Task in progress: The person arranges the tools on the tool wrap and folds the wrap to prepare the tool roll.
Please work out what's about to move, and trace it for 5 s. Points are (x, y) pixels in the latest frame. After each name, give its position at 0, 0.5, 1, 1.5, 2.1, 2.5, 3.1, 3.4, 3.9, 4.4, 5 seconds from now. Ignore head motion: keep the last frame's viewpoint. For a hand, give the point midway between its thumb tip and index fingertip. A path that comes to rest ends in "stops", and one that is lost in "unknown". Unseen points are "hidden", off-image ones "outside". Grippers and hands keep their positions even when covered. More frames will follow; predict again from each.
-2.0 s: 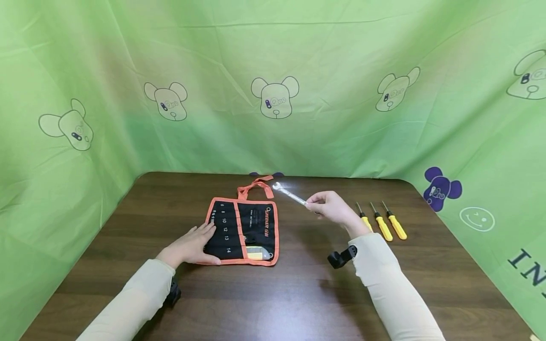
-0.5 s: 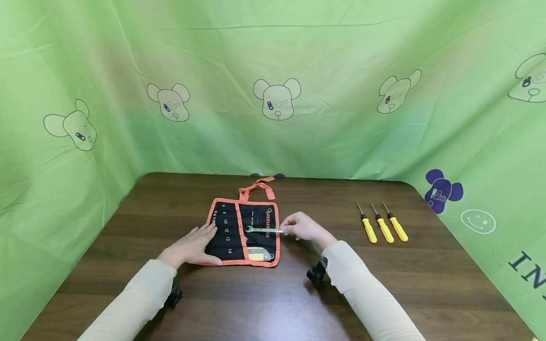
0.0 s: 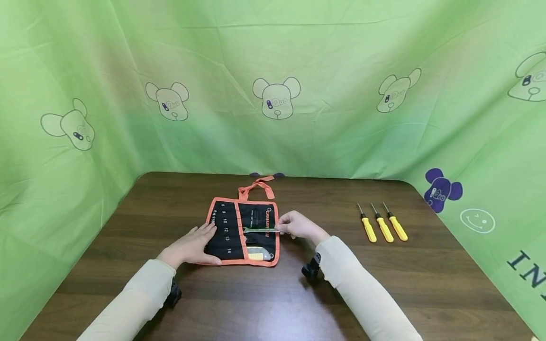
silver combination wrench: (260, 230) (255, 230) (248, 230) stops
right hand: (291, 230) (284, 229) (274, 229) (267, 230) (270, 230) (279, 233) (272, 232) (267, 231) (272, 225) (296, 205) (327, 193)

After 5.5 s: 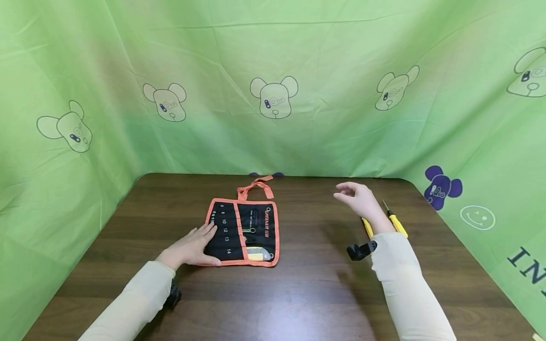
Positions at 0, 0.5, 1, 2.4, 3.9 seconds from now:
yellow-handled screwdriver: (366, 224) (366, 224) (366, 224) (364, 218) (308, 192)
right hand: (350, 191) (367, 200) (378, 213) (383, 225) (331, 198)

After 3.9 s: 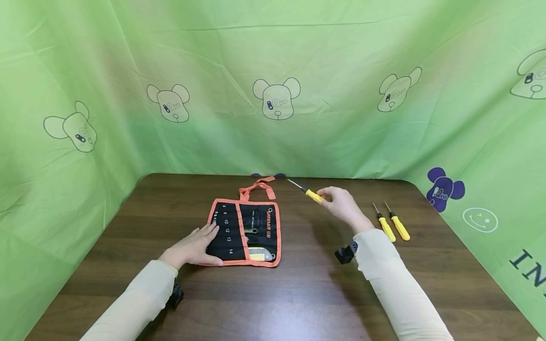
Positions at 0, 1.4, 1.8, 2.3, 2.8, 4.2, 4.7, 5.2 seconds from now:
yellow-handled screwdriver: (310, 193) (269, 218) (267, 221) (261, 222) (255, 221) (250, 222) (247, 222) (246, 222)
right hand: (333, 199) (296, 219) (294, 221) (287, 221) (280, 220) (272, 222) (268, 222) (268, 219)

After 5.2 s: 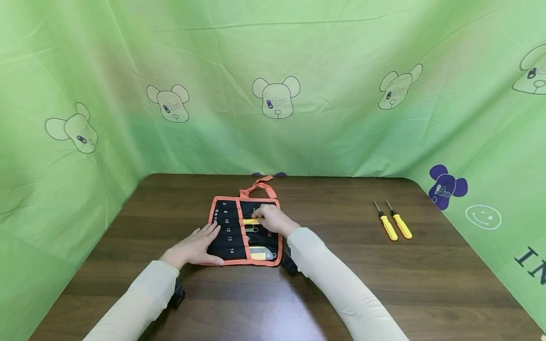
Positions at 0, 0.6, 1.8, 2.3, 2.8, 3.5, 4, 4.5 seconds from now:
right hand: (269, 218) (282, 200) (371, 175) (395, 190) (407, 211) (403, 228) stops

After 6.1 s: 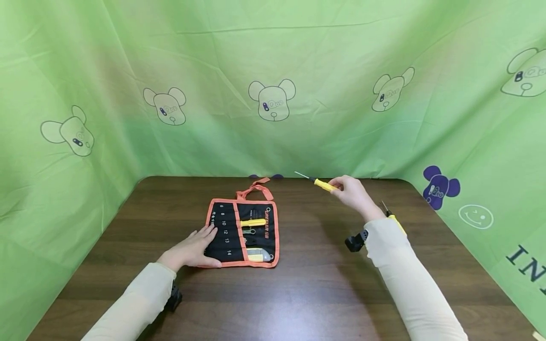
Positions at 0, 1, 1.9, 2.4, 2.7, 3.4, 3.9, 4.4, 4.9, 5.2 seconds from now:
yellow-handled screwdriver: (318, 183) (277, 197) (262, 212) (256, 213) (253, 213) (248, 214) (247, 215) stops
right hand: (345, 188) (305, 199) (290, 212) (283, 212) (279, 212) (273, 212) (272, 213) (272, 213) (267, 214) (267, 213)

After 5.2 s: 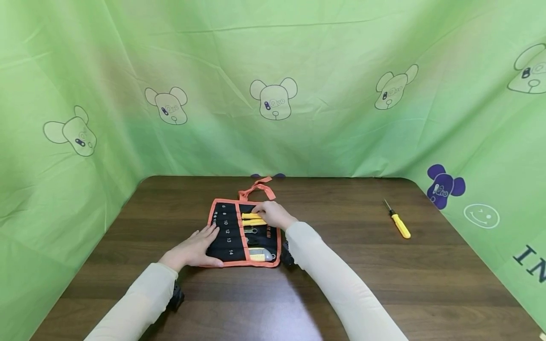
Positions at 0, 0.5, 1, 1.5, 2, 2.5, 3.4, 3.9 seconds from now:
right hand: (269, 213) (278, 205) (296, 189) (326, 178) (354, 173) (380, 179) (411, 207) (414, 220)

